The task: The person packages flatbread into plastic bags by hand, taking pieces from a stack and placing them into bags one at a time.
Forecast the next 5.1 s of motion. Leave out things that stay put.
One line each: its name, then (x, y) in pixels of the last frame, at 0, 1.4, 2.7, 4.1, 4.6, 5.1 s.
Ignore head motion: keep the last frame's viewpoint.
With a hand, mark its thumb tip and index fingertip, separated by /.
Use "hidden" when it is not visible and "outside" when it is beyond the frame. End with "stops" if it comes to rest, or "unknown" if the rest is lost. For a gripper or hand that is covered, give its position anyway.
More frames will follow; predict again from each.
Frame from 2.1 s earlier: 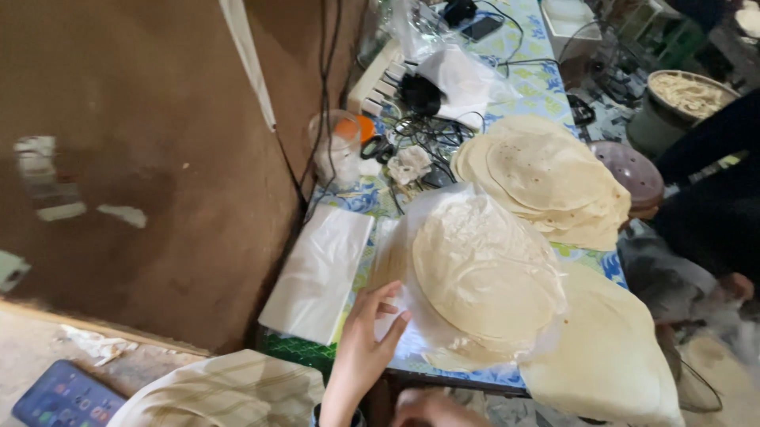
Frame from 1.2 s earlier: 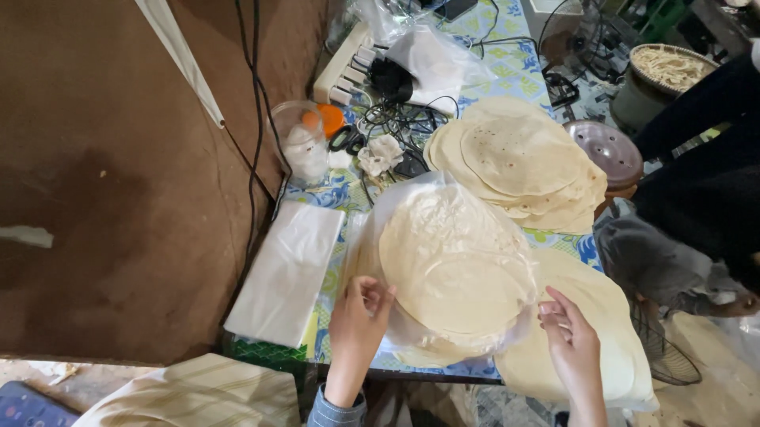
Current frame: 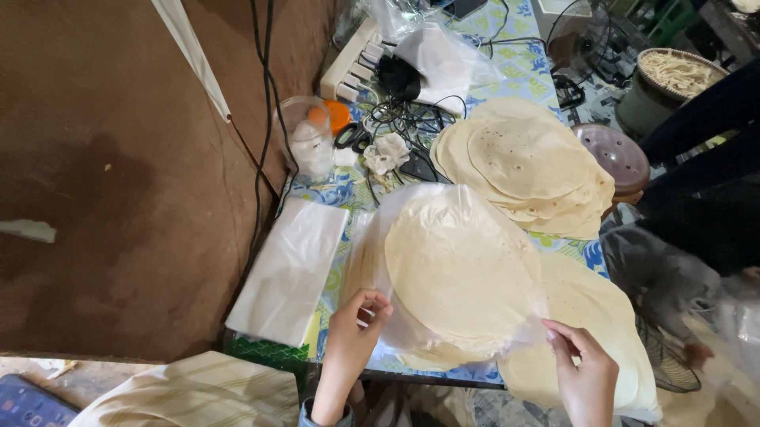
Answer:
clear plastic sheet: (461, 275) (447, 282) (450, 275) stops
round thin flatbread: (578, 329) (578, 329) (583, 338) hidden (645, 364) (575, 387)
left hand: (389, 309)/(384, 305) (457, 270)/(409, 227) (375, 282)/(368, 258) (506, 414)/(505, 364) (524, 395)/(545, 374) (471, 352)/(473, 340)
right hand: (550, 333)/(549, 320) (476, 273)/(509, 241) (525, 358)/(536, 345) unknown

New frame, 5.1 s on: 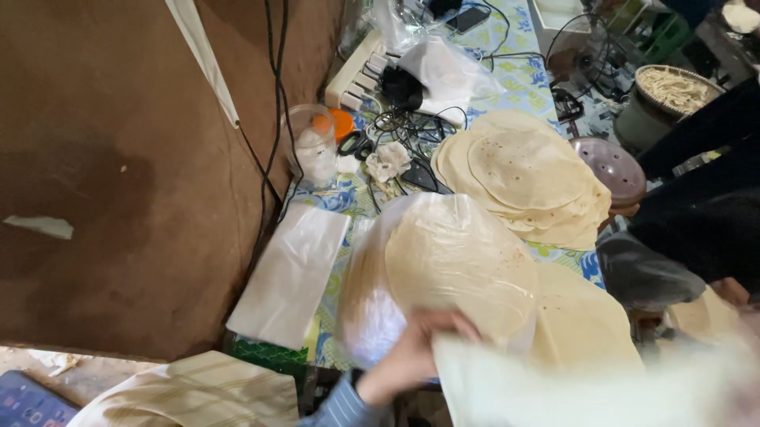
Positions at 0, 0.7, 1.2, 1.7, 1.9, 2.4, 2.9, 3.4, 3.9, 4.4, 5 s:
round thin flatbread: (576, 391) (464, 277) (450, 272) stops
clear plastic sheet: (290, 274) (290, 274) (293, 268) (301, 264) (305, 263) (294, 269) (301, 269) (305, 277) (416, 276) (443, 277) (452, 274)
left hand: (474, 358)/(476, 345) (404, 255)/(391, 260) (312, 292)/(277, 284) (321, 300)/(297, 279) (321, 312)/(291, 276) (300, 293)/(284, 291) (336, 309)/(313, 290) (326, 306)/(327, 300) (307, 299)/(283, 284) (357, 298)/(350, 281) (383, 291)/(375, 272)
right hand: (740, 328)/(733, 294) (529, 276)/(540, 247) (533, 277)/(567, 241) (416, 299)/(420, 254) (386, 297)/(384, 255) (349, 320)/(344, 284) (342, 304)/(333, 267) (339, 288)/(332, 261) (506, 256)/(510, 215) (519, 268)/(531, 243) (501, 277)/(492, 223)

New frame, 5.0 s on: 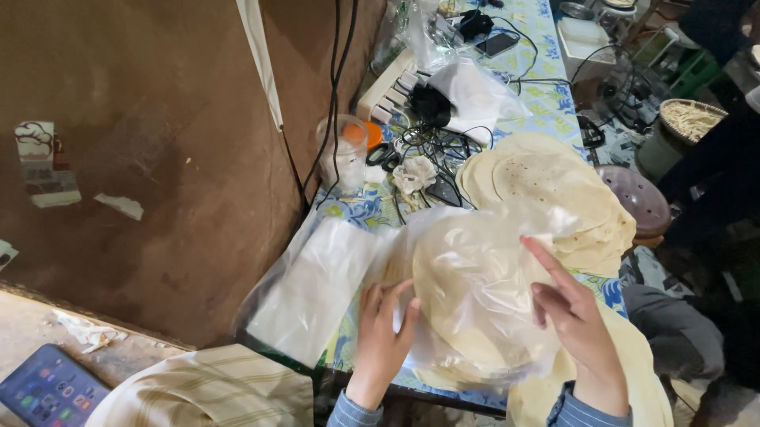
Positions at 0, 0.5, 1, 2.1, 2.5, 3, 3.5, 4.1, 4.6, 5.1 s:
clear plastic sheet: (493, 291) (538, 288) (494, 265) (481, 287) (483, 288) (489, 287) (486, 286) (480, 283) stops
round thin flatbread: (612, 368) (612, 368) (612, 368) (612, 368) (612, 368) (612, 368) (612, 368) (612, 368) (598, 359) (598, 361)
left hand: (417, 302)/(408, 282) (471, 286)/(463, 253) (431, 241)/(412, 211) (421, 308)/(386, 251) (419, 304)/(386, 249) (490, 278)/(462, 237) (428, 276)/(405, 244) (415, 318)/(394, 322) (408, 325)/(393, 311) (407, 327)/(394, 309)
right hand: (534, 297)/(528, 243) (600, 316)/(611, 245) (556, 287)/(560, 252) (555, 327)/(569, 292) (560, 337)/(571, 297) (506, 273)/(523, 247) (556, 300)/(563, 280) (514, 378)/(541, 353) (518, 377)/(537, 354) (537, 399)/(533, 373)

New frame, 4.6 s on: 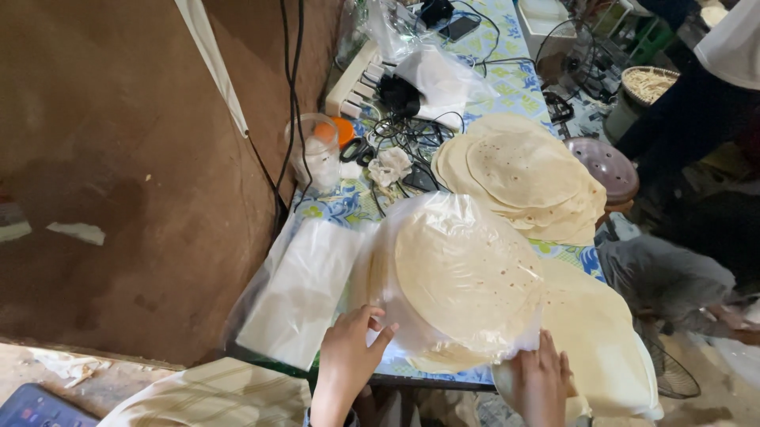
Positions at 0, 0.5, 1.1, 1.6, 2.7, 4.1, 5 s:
round thin flatbread: (583, 339) (584, 340) (543, 409) (541, 395) (460, 274) stops
clear plastic sheet: (297, 289) (297, 289) (297, 289) (297, 289) (297, 289) (310, 274) (443, 294)
left hand: (393, 328)/(378, 315) (393, 330)/(378, 313) (487, 397)/(485, 337) (438, 396)/(448, 381) (399, 246)/(389, 246) (317, 292)/(311, 284) (412, 327)/(406, 297)
right hand: (509, 364)/(526, 340) (529, 383)/(524, 359) (620, 390)/(612, 379) (644, 331)/(626, 305) (524, 252)/(520, 253) (477, 275)/(481, 247) (439, 345)/(432, 317)

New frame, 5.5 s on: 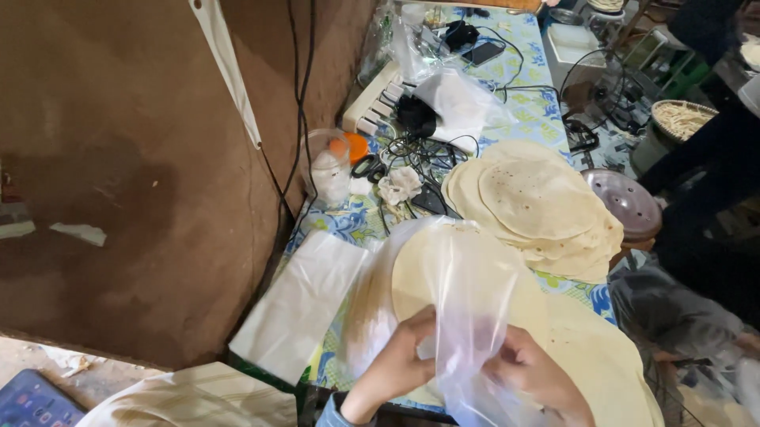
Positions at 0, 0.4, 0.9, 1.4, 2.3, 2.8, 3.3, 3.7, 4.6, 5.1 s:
clear plastic sheet: (473, 326) (472, 298) (463, 272) (472, 257) (466, 295) (468, 291) (472, 299) (469, 290) stops
left hand: (449, 354)/(458, 321) (417, 299)/(423, 293) (406, 274)/(394, 249) (408, 269)/(390, 222) (406, 323)/(414, 299) (415, 302)/(408, 290) (482, 294)/(454, 245) (449, 298)/(441, 272) (459, 354)/(457, 346) (459, 357)/(454, 343)
right hand: (488, 364)/(472, 337) (539, 308)/(536, 291) (541, 284)/(535, 256) (544, 297)/(545, 254) (547, 346)/(553, 304) (545, 343)/(543, 306) (495, 277)/(509, 251) (531, 307)/(544, 282) (545, 371)/(561, 346) (516, 387)/(534, 359)

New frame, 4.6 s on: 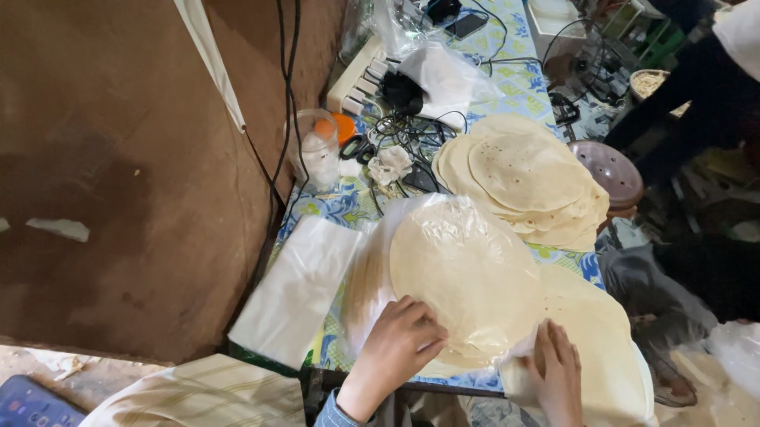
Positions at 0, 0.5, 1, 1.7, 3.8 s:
round thin flatbread: (578, 344) (578, 352) (576, 356) (569, 359) (564, 408)
left hand: (444, 349)/(442, 341) (445, 352)/(439, 338) (442, 352)/(438, 338) (516, 420)/(508, 413) (457, 354)/(460, 341)
right hand: (529, 354)/(544, 329) (502, 371)/(518, 343) (500, 362)/(515, 346) (507, 358)/(518, 345) (720, 329)/(703, 300)

